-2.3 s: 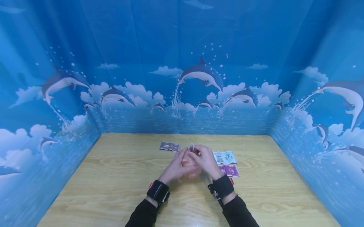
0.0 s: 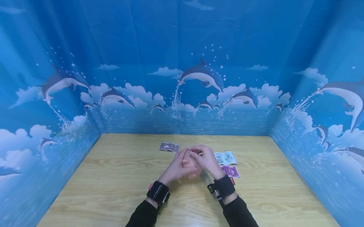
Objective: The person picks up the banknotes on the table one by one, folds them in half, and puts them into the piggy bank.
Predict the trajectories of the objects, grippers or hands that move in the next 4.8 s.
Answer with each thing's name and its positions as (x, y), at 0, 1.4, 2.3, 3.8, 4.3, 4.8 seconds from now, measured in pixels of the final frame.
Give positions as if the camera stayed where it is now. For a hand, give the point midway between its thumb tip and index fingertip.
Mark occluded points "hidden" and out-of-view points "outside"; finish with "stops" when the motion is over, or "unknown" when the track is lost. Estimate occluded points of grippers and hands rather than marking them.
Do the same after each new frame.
right hand: (189, 151) (190, 155) (198, 152) (228, 164) (229, 168) (226, 171)

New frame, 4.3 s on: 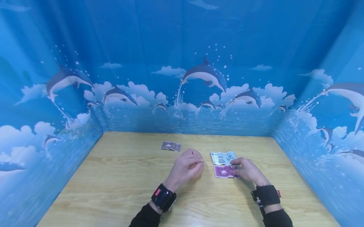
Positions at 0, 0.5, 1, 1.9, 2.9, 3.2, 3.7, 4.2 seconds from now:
purple banknote: (226, 172) (226, 172) (226, 171) (225, 172) (224, 168) (223, 166) (222, 163) (223, 162)
left hand: (202, 164) (209, 172) (218, 179) (220, 180) (221, 177) (221, 176) (223, 174) (224, 172)
right hand: (231, 168) (228, 171) (228, 172) (228, 173) (226, 168) (224, 166) (221, 163) (218, 163)

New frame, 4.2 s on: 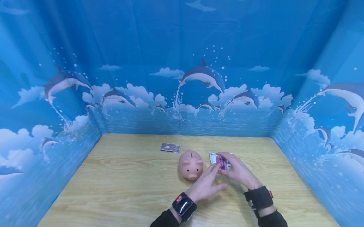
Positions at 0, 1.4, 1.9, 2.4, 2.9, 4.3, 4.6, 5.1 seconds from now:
purple banknote: (222, 162) (221, 158) (222, 158) (221, 159) (218, 161) stops
left hand: (223, 172) (221, 165) (221, 166) (216, 161) (214, 162) stops
right hand: (217, 163) (221, 153) (222, 153) (223, 155) (219, 156) stops

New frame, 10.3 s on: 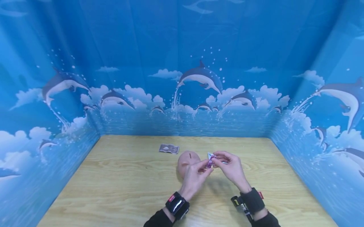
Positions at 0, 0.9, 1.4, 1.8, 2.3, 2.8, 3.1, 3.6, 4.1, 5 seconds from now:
right hand: (212, 157) (212, 158) (211, 159) (212, 158) (211, 159) (213, 157) (210, 158) (208, 160) stops

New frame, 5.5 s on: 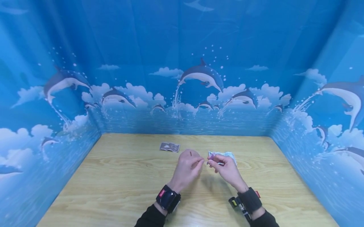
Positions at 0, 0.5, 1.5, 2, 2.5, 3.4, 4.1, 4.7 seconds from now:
purple banknote: (211, 157) (211, 158) (209, 158) (207, 155) (205, 153) (198, 149) (195, 149) (193, 151)
left hand: (203, 162) (193, 157) (189, 156) unknown
right hand: (208, 161) (208, 162) (206, 160) (204, 157) (202, 156) (195, 152) (192, 152) (190, 153)

